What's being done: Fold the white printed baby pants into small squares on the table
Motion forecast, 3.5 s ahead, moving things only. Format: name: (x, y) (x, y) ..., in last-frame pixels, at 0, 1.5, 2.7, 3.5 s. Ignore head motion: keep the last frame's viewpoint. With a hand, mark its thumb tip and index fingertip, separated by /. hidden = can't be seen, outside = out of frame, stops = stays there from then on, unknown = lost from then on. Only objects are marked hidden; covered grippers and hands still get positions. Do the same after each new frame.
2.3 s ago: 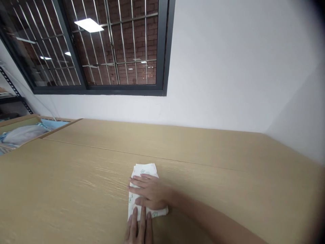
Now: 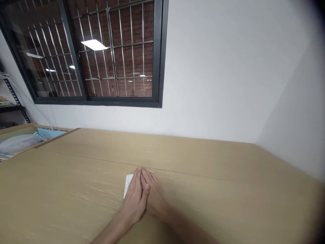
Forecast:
white printed baby pants: (136, 187) (144, 178) (148, 189) (149, 189)
left hand: (145, 185)/(140, 170) (135, 180)/(136, 178) (159, 228)/(160, 207) (155, 216)/(159, 201)
right hand: (140, 189)/(136, 172) (151, 172)/(153, 161) (145, 196)/(137, 188) (157, 173)/(155, 162)

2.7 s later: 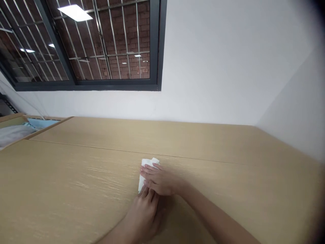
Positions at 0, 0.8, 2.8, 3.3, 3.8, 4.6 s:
white printed baby pants: hidden hidden hidden hidden (130, 228) (151, 181)
left hand: (161, 210)/(161, 191) (156, 200)/(160, 186) unknown
right hand: (146, 182)/(138, 175) (157, 159)/(155, 149) unknown

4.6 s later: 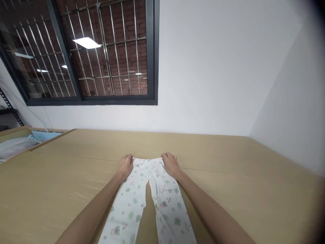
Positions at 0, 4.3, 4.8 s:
white printed baby pants: (148, 193) (137, 209) (140, 209)
right hand: (165, 160)/(162, 160) (142, 230)/(136, 226) unknown

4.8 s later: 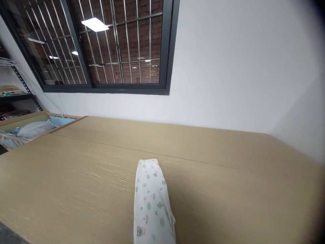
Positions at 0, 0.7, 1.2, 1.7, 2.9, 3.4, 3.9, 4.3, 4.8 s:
white printed baby pants: (150, 193) (153, 193) (152, 189) (151, 183) (151, 186) (150, 179) (150, 170) stops

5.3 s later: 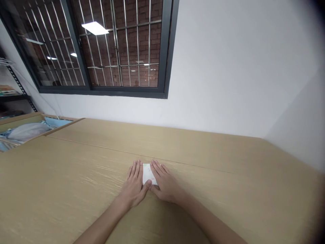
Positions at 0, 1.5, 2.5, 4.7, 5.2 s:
white printed baby pants: (148, 174) (153, 182) (152, 180) hidden hidden
left hand: (150, 181)/(143, 164) (147, 185)/(146, 178) (162, 219)/(162, 192) unknown
right hand: (150, 185)/(150, 166) (162, 162)/(162, 158) (154, 178)/(146, 168) unknown

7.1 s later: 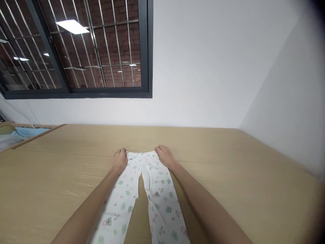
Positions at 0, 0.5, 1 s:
left hand: (129, 154)/(126, 152) (157, 185)/(156, 182) outside/(189, 240)

